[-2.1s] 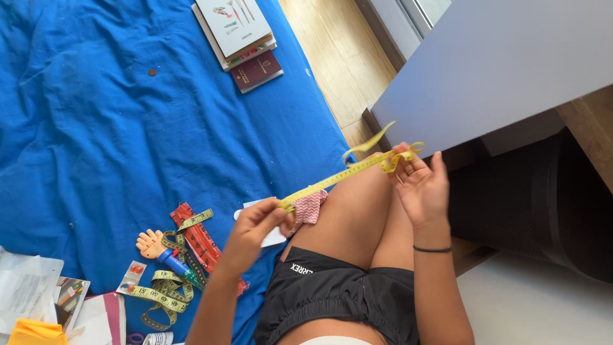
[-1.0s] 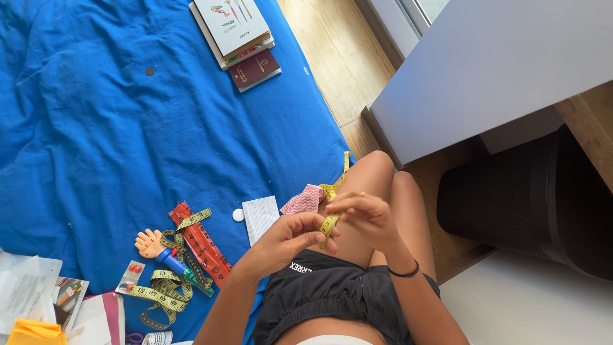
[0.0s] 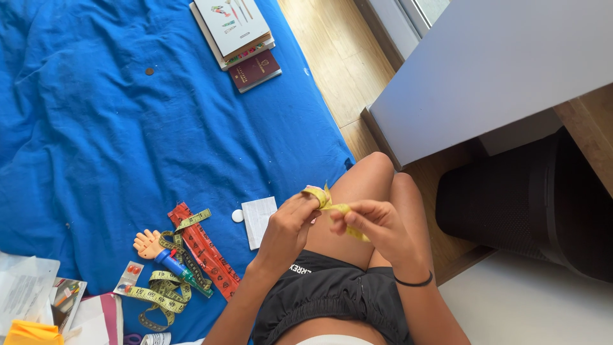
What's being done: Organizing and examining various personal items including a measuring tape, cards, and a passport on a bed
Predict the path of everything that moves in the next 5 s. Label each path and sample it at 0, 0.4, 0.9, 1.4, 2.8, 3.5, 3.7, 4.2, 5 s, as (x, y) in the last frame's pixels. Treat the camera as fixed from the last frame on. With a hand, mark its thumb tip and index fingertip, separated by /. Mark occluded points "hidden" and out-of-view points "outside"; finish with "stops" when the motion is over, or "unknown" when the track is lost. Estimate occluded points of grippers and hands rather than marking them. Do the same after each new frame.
narrow yellow measuring tape: (324, 200) (331, 210) (316, 200) (318, 195) (323, 202) (327, 196) (316, 196) (302, 197) (323, 211)
left hand: (318, 213)/(323, 202) (321, 221)/(334, 221) (310, 208)/(322, 207) (317, 199)/(327, 187) (314, 201)/(327, 197) (315, 210)/(316, 220) (311, 211)/(318, 222) (294, 196)/(311, 192) (319, 218)/(330, 218)
right hand: (344, 215)/(333, 213) (340, 220)/(320, 193) (361, 172)/(363, 170) (320, 214)/(310, 215) (325, 212)/(318, 216) (399, 165)/(372, 150) (344, 196)/(343, 185) (318, 212)/(306, 213) (348, 190)/(317, 184)

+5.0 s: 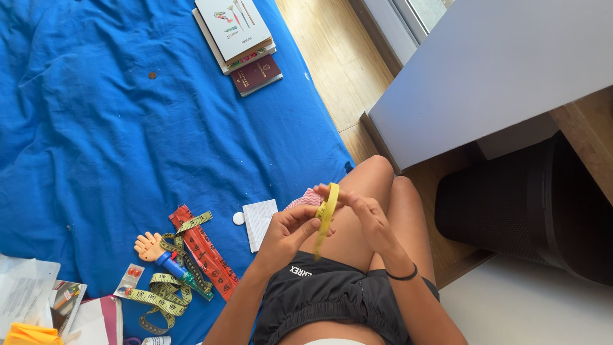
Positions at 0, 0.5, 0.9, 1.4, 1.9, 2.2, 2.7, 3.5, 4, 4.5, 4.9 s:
narrow yellow measuring tape: (326, 212) (321, 196) (334, 203) (328, 211) (316, 197) (318, 197) (323, 207) (329, 207) (318, 198) (293, 172) (275, 149)
left hand: (322, 219)/(333, 219) (320, 205)/(332, 194) (332, 215)/(339, 205) (323, 218)/(335, 217) (314, 208)/(318, 202) (325, 209)/(328, 203) (310, 216)/(319, 218) (326, 209)/(324, 195) (313, 202)/(309, 190) (285, 171)/(285, 166) (271, 148)/(266, 149)
right hand: (350, 191)/(320, 185) (328, 221)/(320, 221) (351, 202)/(338, 195) (339, 211)/(329, 201) (332, 212)/(331, 200) (342, 209)/(330, 204) (331, 218)/(333, 189) (337, 208)/(341, 195) (332, 205)/(335, 194) (298, 173)/(302, 166) (277, 144)/(280, 141)

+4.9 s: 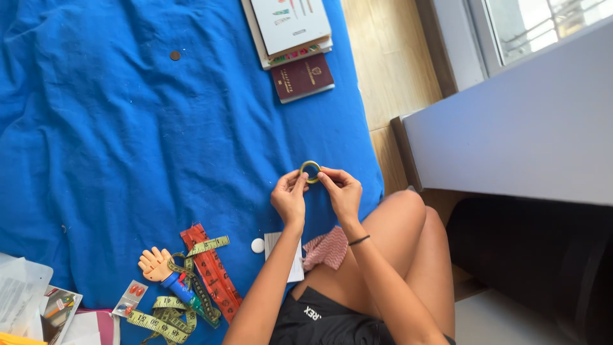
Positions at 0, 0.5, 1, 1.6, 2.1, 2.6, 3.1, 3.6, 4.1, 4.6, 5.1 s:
wide yellow-green and black measuring tape: (176, 309) (176, 309) (176, 309) (172, 301) (163, 321) outside (271, 340) (298, 321) (320, 299) (327, 287) (344, 303)
left hand: (307, 172)/(300, 170) (305, 180)/(298, 176) (246, 262)/(243, 256) (190, 296)/(155, 292) (206, 306)/(202, 305) outside outside (307, 337)/outside (339, 342)/(346, 335) (317, 326)/(334, 332) (340, 338)/outside
right hand: (317, 173)/(321, 170) (325, 175)/(329, 163) (248, 252)/(236, 253) (218, 271)/(211, 256) (235, 283)/(235, 275) outside (358, 331)/(347, 320) (370, 340)/(350, 331) (347, 321)/(337, 329) outside (408, 304)/(420, 276)

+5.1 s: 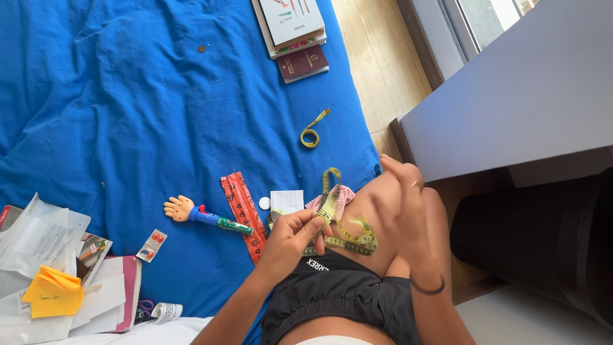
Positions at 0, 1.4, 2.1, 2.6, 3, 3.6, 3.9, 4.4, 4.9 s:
wide yellow-green and black measuring tape: (331, 217) (316, 206) (333, 207) (333, 197) (348, 216) (350, 206) (349, 194) (353, 202) (348, 196)
left hand: (323, 218)/(330, 236) (336, 213)/(338, 241) (324, 196)/(335, 220) (340, 206)/(349, 191) (347, 218)/(335, 234) (343, 202)/(360, 193) (350, 216)/(365, 194) (351, 212)/(353, 232) (346, 201)/(367, 191)
right hand: (378, 191)/(384, 160) (345, 231)/(332, 211) (345, 216)/(337, 208) (355, 229)/(348, 238) (390, 199)/(398, 200) (363, 222)/(359, 198) (374, 229)/(357, 238) (379, 205)/(393, 185) (368, 223)/(351, 240)

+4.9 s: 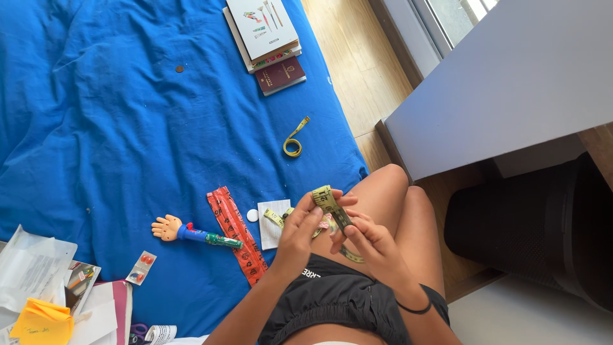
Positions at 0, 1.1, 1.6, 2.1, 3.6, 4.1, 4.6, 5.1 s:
wide yellow-green and black measuring tape: (327, 203) (321, 211) (307, 198) (323, 203) (434, 195) (435, 213) (424, 220) (434, 198)
left hand: (323, 208)/(344, 197) (310, 195)/(309, 216) (283, 175)/(282, 210) (304, 186)/(306, 219) (436, 191)/(457, 191) (422, 222)/(420, 238) (432, 214)/(438, 228) (426, 204)/(457, 188)
right hand: (348, 228)/(334, 246) (325, 222)/(338, 189) (369, 196)/(365, 200) (365, 185)/(367, 176) (443, 219)/(440, 193) (473, 212)/(472, 189) (422, 223)/(426, 192) (426, 232)/(410, 244)

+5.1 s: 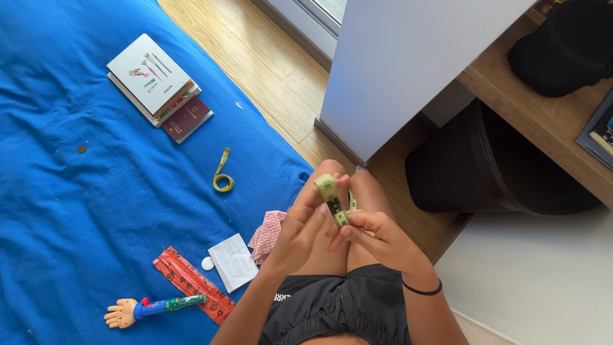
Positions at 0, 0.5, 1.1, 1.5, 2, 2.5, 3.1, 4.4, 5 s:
wide yellow-green and black measuring tape: (331, 196) (351, 208) (327, 219) (321, 196) (329, 203) (317, 208) (306, 196) (333, 204) (328, 219)
left hand: (323, 206)/(343, 181) (314, 217)/(306, 235) (320, 203)/(330, 231) (322, 219)/(328, 181) (325, 213)/(334, 224) (311, 206)/(333, 207) (297, 205)/(316, 183) (313, 218)/(318, 235) (324, 223)/(324, 239)
right hand: (338, 229)/(330, 245) (429, 166)/(423, 186) (335, 216)/(325, 201) (336, 220)/(337, 239) (357, 180)/(353, 170) (333, 217)/(323, 218) (326, 219)/(304, 221) (376, 176)/(368, 171) (340, 209)/(324, 209)

